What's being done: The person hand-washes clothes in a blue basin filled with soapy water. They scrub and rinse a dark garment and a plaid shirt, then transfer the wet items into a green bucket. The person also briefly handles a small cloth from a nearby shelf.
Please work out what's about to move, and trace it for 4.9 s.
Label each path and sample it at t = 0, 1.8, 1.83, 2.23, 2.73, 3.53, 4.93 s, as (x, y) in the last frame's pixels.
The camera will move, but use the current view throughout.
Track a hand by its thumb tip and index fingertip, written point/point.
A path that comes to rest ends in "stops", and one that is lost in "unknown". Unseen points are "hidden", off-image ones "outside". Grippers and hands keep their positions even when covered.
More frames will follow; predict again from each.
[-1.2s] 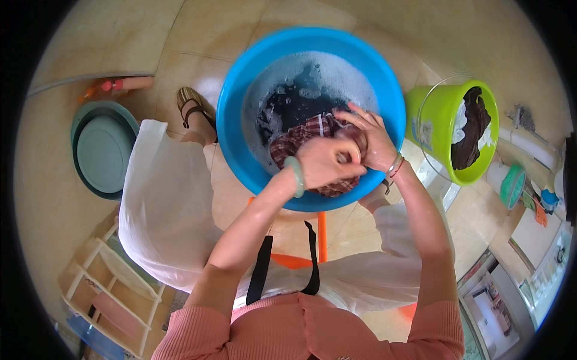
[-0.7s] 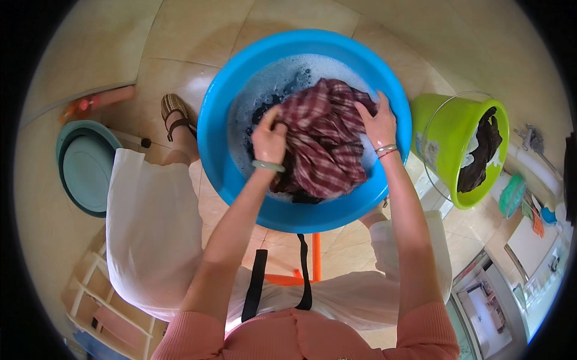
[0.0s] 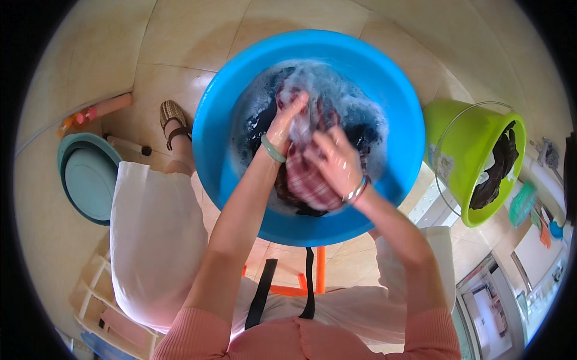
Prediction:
maroon plaid shirt: (312, 157) (332, 172) (332, 174) (318, 150) (317, 151) (327, 169) (364, 217)
left hand: (301, 98)/(311, 92) (294, 123)/(309, 120) (291, 125)/(306, 122) (287, 110)/(293, 106) (306, 110)/(315, 97) (292, 121)/(292, 125) (370, 217)/(365, 198)
right hand: (311, 152)/(317, 135) (276, 153)/(290, 161) (279, 143)/(292, 153) (342, 103)/(347, 99) (288, 173)/(288, 163) (368, 129)/(359, 140) (425, 231)/(435, 215)

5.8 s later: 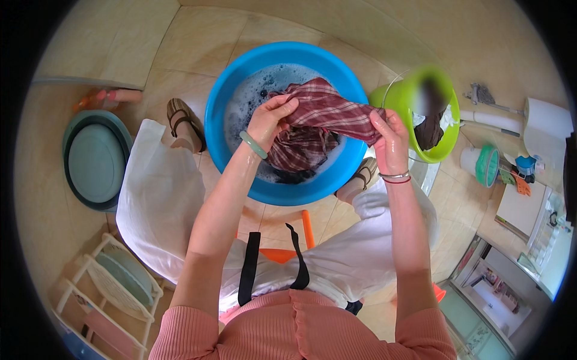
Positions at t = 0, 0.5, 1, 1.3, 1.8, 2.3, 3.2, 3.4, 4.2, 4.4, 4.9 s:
maroon plaid shirt: (317, 121) (333, 119) (338, 121) (335, 124) (338, 115) (345, 102) (317, 122) (314, 123) (300, 126) stops
left hand: (295, 102)/(294, 98) (310, 115)/(306, 97) (324, 105)/(320, 96) (317, 95)/(317, 92) (306, 117)/(302, 99) (343, 62)/(338, 66) (271, 135)/(281, 139) (291, 114)/(311, 115) (295, 134)/(306, 133) (269, 136)/(284, 132) (294, 145)/(300, 140)
right hand: (376, 115)/(376, 111) (392, 125)/(384, 97) (392, 128)/(380, 99) (385, 120)/(368, 107) (418, 106)/(404, 95) (433, 116)/(427, 96) (359, 144)/(353, 139) (364, 138)/(350, 125) (331, 122)/(327, 129) (362, 132)/(351, 124) (341, 153)/(338, 146)

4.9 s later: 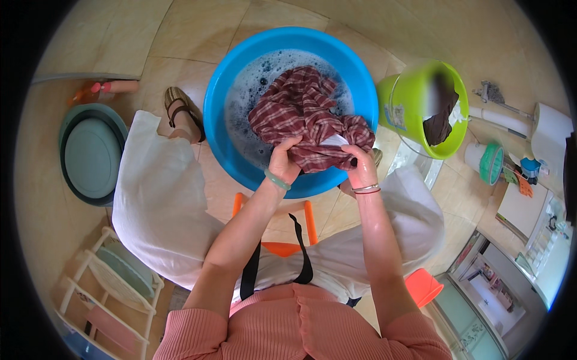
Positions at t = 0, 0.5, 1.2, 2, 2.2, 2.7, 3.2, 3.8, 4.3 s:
maroon plaid shirt: (308, 119) (318, 120) (333, 122) (321, 131) (311, 127) (303, 142) (333, 129) (369, 135) (387, 118)
left hand: (299, 136)/(305, 131) (267, 129)/(260, 135) (289, 80)/(299, 70) (330, 117)/(313, 99) (287, 157)/(296, 118) (318, 122)/(309, 102) (334, 91)/(341, 94) (456, 16)/(472, 27) (271, 81)/(345, 86)
right hand: (348, 146)/(345, 139) (374, 148)/(367, 141) (423, 127)/(416, 126) (336, 178)/(323, 159) (299, 203)/(277, 191) (286, 219)/(266, 202) (349, 139)/(379, 102) (474, 73)/(470, 48) (457, 165)/(449, 138)

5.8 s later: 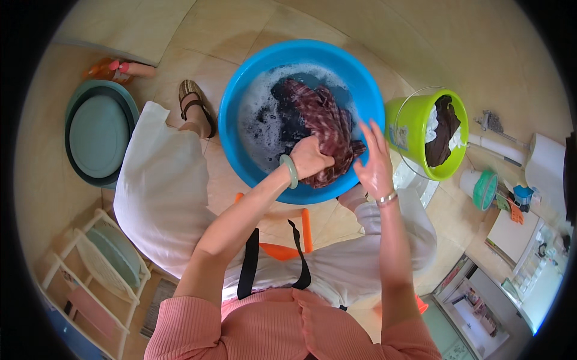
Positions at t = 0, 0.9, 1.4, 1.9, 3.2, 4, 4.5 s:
maroon plaid shirt: (325, 128) (315, 144) (312, 141) (317, 143) (308, 127) (305, 126) (302, 125)
left hand: (329, 161)/(331, 153) (306, 111)/(309, 108) (299, 127)/(310, 128) (290, 124)/(303, 127) (286, 95)/(306, 92) (309, 107)/(313, 104) (299, 129)/(310, 130)
right hand: (356, 158)/(355, 135) (280, 179)/(280, 163) (290, 147)/(295, 149) (291, 148)/(293, 149) (300, 158)/(317, 129) (283, 173)/(280, 169) (307, 134)/(308, 138)

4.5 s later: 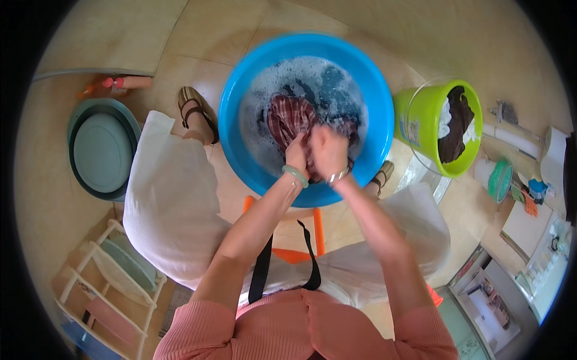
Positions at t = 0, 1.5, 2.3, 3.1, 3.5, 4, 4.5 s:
left hand: (301, 130)/(313, 130) (323, 117)/(314, 99) (305, 133)/(311, 137) (305, 133)/(313, 137) (314, 130)/(328, 130) (311, 135)/(322, 132) (314, 126)/(323, 124)
right hand: (309, 136)/(310, 140) (298, 173)/(300, 149) (301, 152)/(305, 152) (312, 139)/(316, 141) (339, 121)/(337, 125) (324, 114)/(327, 121) (344, 110)/(345, 114)

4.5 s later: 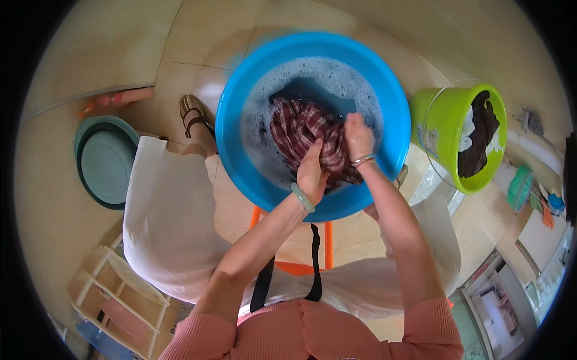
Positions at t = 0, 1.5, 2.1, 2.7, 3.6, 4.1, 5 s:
maroon plaid shirt: (314, 139) (315, 129) (314, 136) (316, 124) (320, 114) (321, 133) (325, 166)
left hand: (316, 138)/(326, 133) (313, 93)/(324, 93) (306, 84)/(301, 86) (304, 92)/(317, 93) (323, 87)/(326, 81) (321, 109)/(329, 116) (302, 106)/(324, 101)
right hand: (350, 115)/(352, 118) (318, 92)/(324, 99) (335, 92)/(343, 88) (303, 95)/(310, 100) (276, 149)/(285, 141) (338, 115)/(339, 121) (318, 216)/(320, 167)

